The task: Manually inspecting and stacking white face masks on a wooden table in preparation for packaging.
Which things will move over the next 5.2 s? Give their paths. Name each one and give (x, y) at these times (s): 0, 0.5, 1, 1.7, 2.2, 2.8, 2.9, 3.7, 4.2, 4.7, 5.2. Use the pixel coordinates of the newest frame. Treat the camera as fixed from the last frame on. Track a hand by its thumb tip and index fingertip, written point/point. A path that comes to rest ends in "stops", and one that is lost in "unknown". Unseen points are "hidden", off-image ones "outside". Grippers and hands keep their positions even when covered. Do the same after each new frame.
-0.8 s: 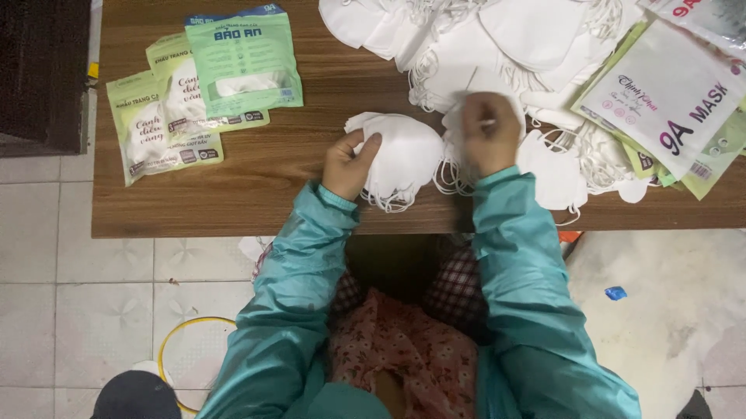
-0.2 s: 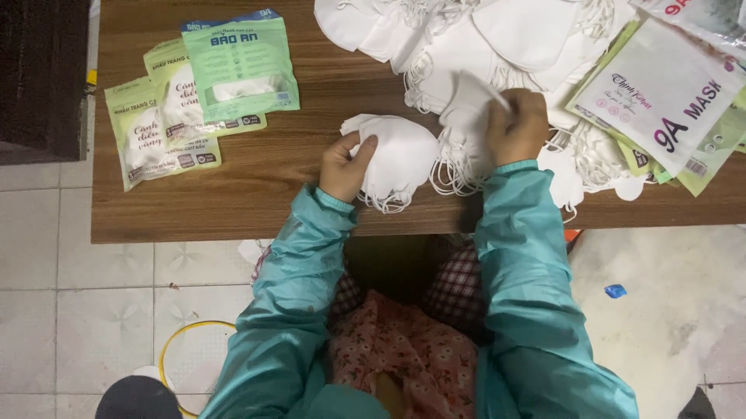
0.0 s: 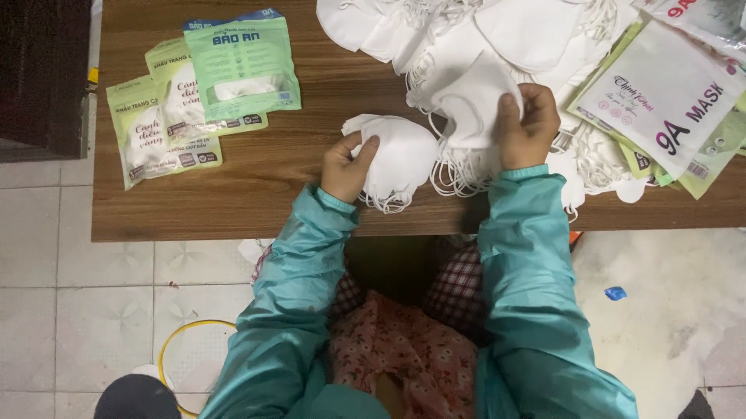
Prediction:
white folded face mask: (476, 102) (430, 139) (408, 162) (391, 148) (405, 143) (405, 148) (404, 147) (379, 135) (389, 133) (392, 133) (386, 140)
stack of white face masks: (395, 158) (387, 166) (399, 171) (390, 158) (406, 157) (400, 173) (398, 172) (384, 173) stops
left hand: (376, 135)/(379, 133) (376, 140)/(363, 104) (382, 142)/(385, 137) (363, 133)/(368, 135) (381, 122)/(377, 125) (384, 125)/(383, 120) (384, 126)/(386, 119) (352, 116)/(362, 114) (360, 116)/(367, 112) (357, 118)/(365, 111) (370, 125)/(373, 112)
right hand: (504, 91)/(513, 88) (445, 119)/(450, 103) (422, 136)/(426, 122) (422, 137)/(434, 125) (446, 129)/(447, 121) (436, 130)/(439, 113) (425, 129)/(429, 113) (400, 137)/(398, 116) (418, 122)/(417, 114) (410, 128)/(411, 126) (409, 131)/(407, 124)

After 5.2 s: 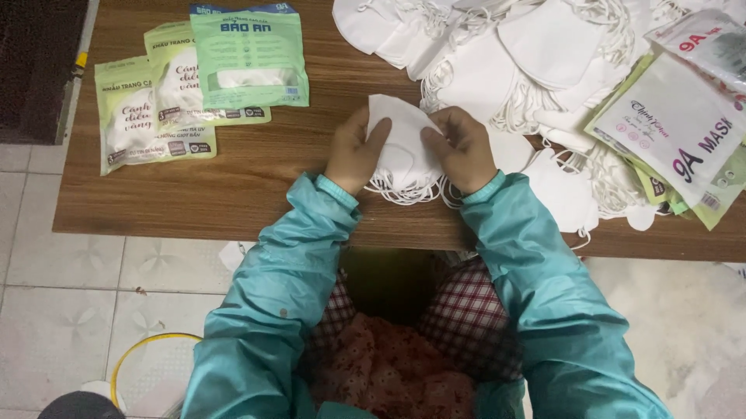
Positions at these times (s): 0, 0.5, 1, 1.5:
white folded face mask: (402, 137) (342, 95) (352, 100) (344, 97)
left hand: (386, 119)/(390, 107) (310, 84)/(313, 73) (319, 86)/(322, 75) (318, 89)/(322, 79)
right hand: (427, 129)/(426, 122) (425, 149)/(435, 112) (424, 150)/(435, 113) (467, 98)/(475, 100)

